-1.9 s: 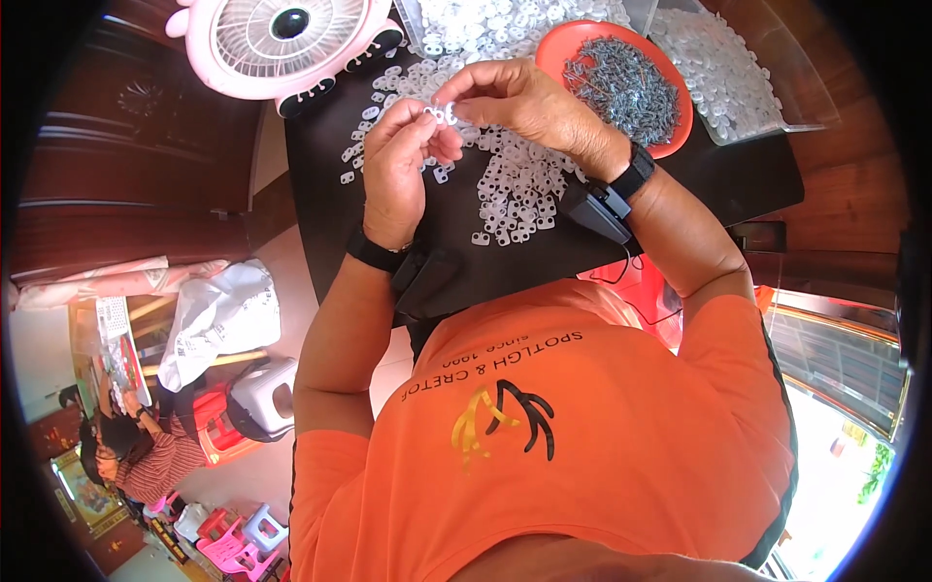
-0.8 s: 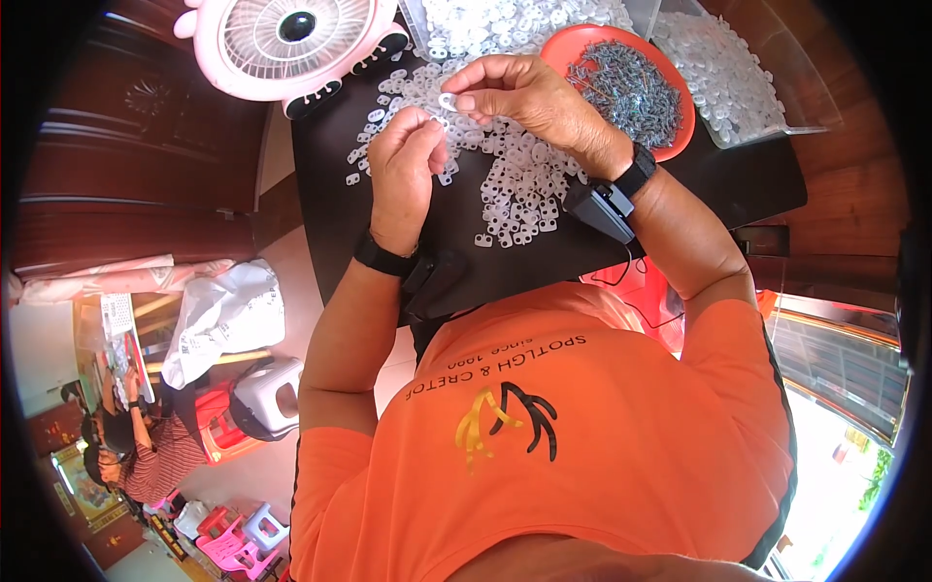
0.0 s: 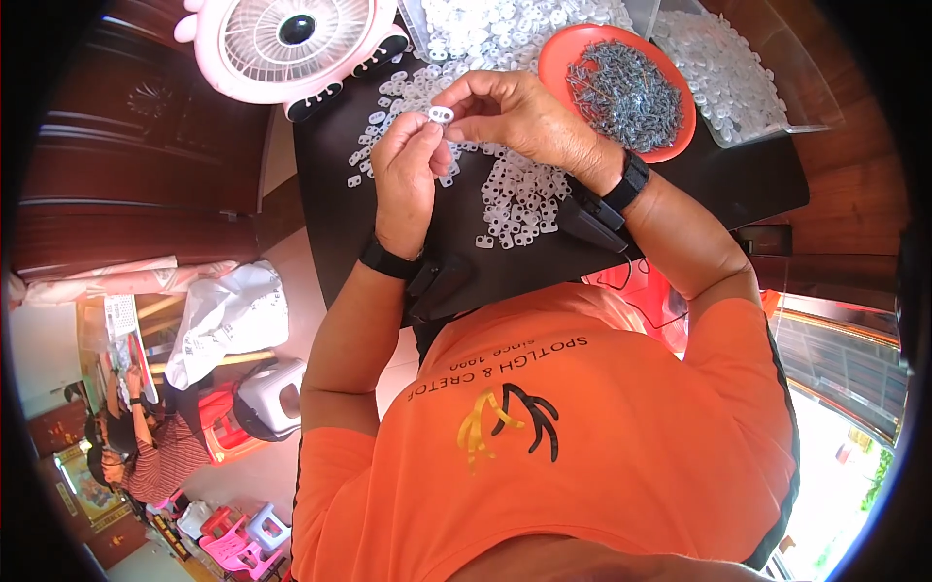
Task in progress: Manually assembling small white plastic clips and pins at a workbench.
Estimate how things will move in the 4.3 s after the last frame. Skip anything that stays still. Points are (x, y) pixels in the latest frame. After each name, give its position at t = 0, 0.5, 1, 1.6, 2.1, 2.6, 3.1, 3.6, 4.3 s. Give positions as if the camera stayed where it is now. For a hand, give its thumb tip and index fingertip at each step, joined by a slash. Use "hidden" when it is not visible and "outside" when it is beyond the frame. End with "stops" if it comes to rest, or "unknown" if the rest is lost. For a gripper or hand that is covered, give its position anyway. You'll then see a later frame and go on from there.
white plastic clip base: (437, 124) (439, 126) (448, 133) (452, 135) (448, 125) (443, 131) hidden hidden hidden
white plastic clip cover: (441, 113) (442, 116) (449, 127) (453, 132) (450, 122) (445, 125) hidden hidden hidden
right hand: (453, 131)/(437, 112) (453, 141)/(442, 113) (452, 145)/(441, 114) (457, 143)/(455, 127) (451, 137)/(443, 122) (451, 146)/(443, 114) (459, 148)/(468, 133) (454, 148)/(465, 135) outside

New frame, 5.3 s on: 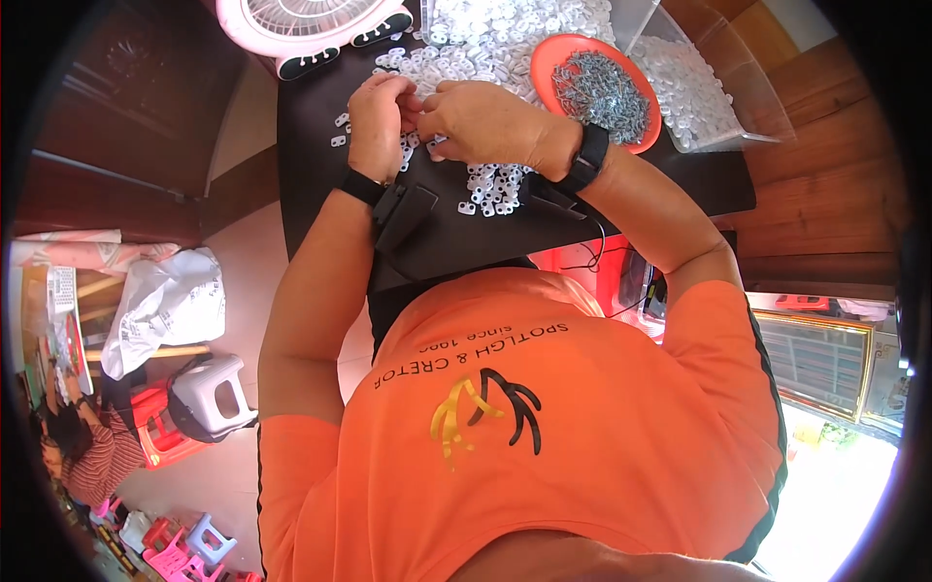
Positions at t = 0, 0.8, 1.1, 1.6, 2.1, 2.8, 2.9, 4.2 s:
left hand: (401, 81)/(412, 87) (400, 76)/(412, 83) (427, 84)/(444, 97) (437, 86)/(454, 94) (439, 89)/(446, 107) (438, 89)/(446, 109) (439, 89)/(446, 109) (453, 92)/(460, 107)
right hand: (439, 150)/(436, 140) (448, 130)/(452, 125) (461, 82)/(465, 79) (465, 95)/(465, 84) (558, 70)/(560, 69) (567, 89)/(571, 89) (567, 88)/(570, 88) (474, 68)/(468, 77)

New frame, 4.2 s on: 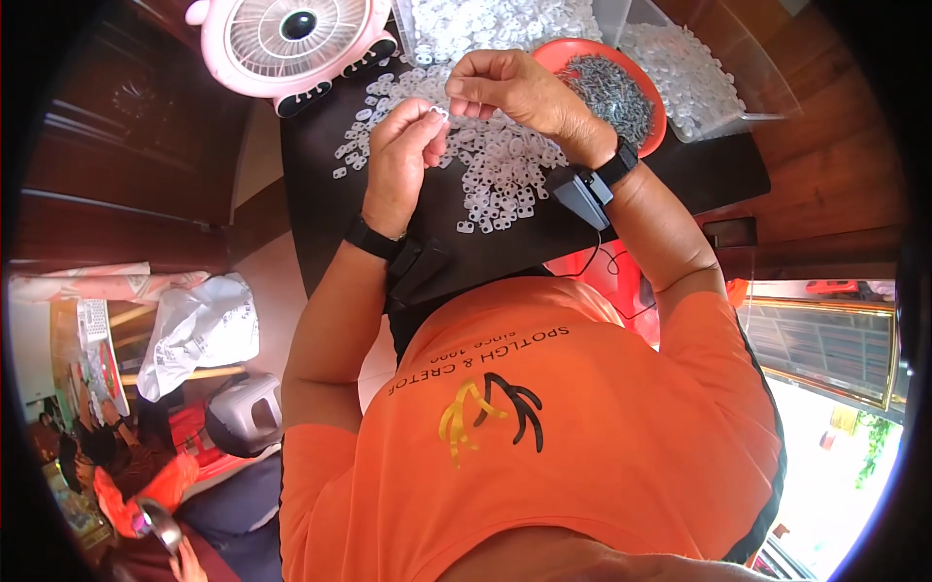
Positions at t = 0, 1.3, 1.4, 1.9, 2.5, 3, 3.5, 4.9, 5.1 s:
white plastic clip base: (440, 112) (440, 119) (442, 121) (440, 115) hidden hidden hidden (418, 113) (414, 112)
small metal pin: (449, 100) (440, 116) (440, 118) (439, 112) hidden hidden hidden hidden hidden
left hand: (436, 114)/(446, 128) (442, 120)/(447, 138) (443, 122)/(448, 140) (445, 122)/(446, 140) (391, 101)/(402, 113) (398, 100)/(409, 113) (400, 103)/(411, 117) (411, 113)/(422, 124) (409, 109)/(419, 120)
right hand: (452, 88)/(450, 97) (447, 109)/(447, 115) (448, 110)/(450, 116) (448, 114)/(457, 121) (471, 29)/(471, 27) (471, 36)/(470, 32) (465, 66)/(468, 48) (450, 89)/(436, 87) (450, 89)/(433, 87)

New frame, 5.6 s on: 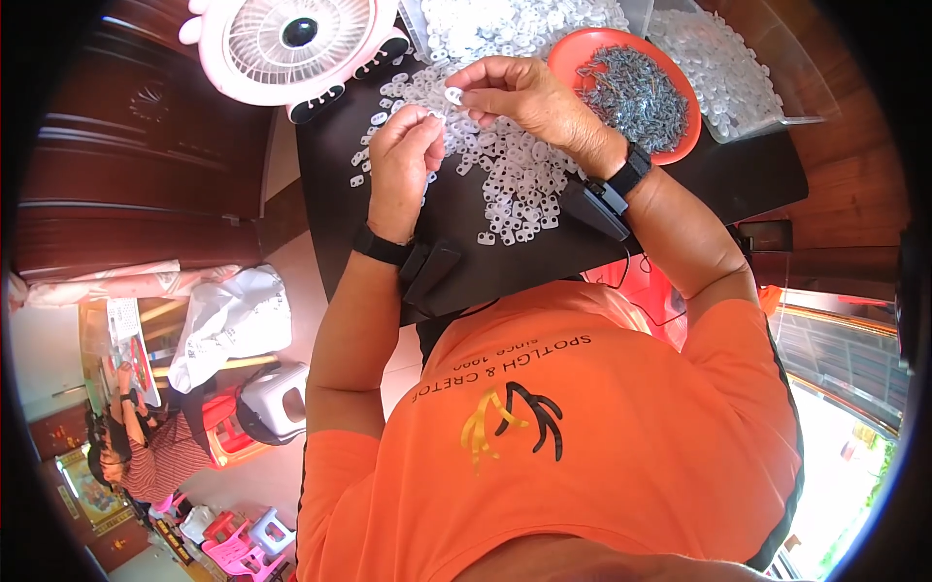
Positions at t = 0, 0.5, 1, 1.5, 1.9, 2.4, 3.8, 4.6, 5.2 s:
white plastic clip base: (437, 116) (441, 120) (443, 123) (442, 123) (445, 128) (452, 131) hidden hidden hidden
white plastic clip cover: (454, 96) (450, 103) (446, 111) (444, 114) (447, 122) (452, 126) hidden hidden hidden
left hand: (435, 119)/(442, 133) (441, 124)/(448, 134) (441, 123)/(450, 133) (439, 122)/(451, 131) (435, 121)/(453, 128) (436, 121)/(459, 132) (431, 113)/(449, 128) (410, 108)/(430, 119) (438, 118)/(456, 120)
right hand: (467, 99)/(449, 89) (462, 106)/(445, 96) (458, 114)/(444, 102) (454, 130)/(440, 112) (455, 140)/(442, 117) (457, 141)/(445, 119) unknown

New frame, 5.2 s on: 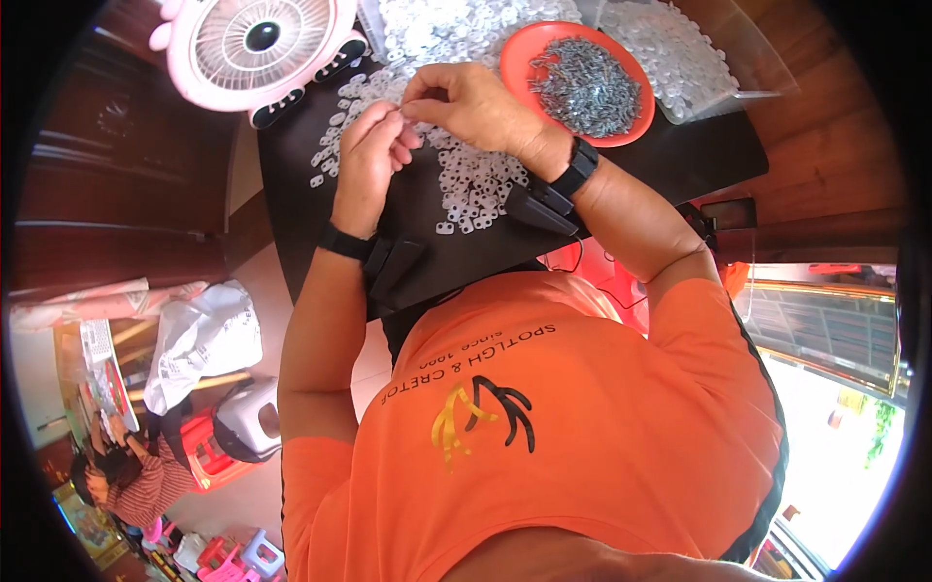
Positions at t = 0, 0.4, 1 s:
left hand: (395, 114)/(412, 116) (384, 112)/(401, 118) (383, 112)/(394, 128)
right hand: (412, 110)/(413, 105) (407, 116)/(403, 103) (498, 29)/(502, 22)

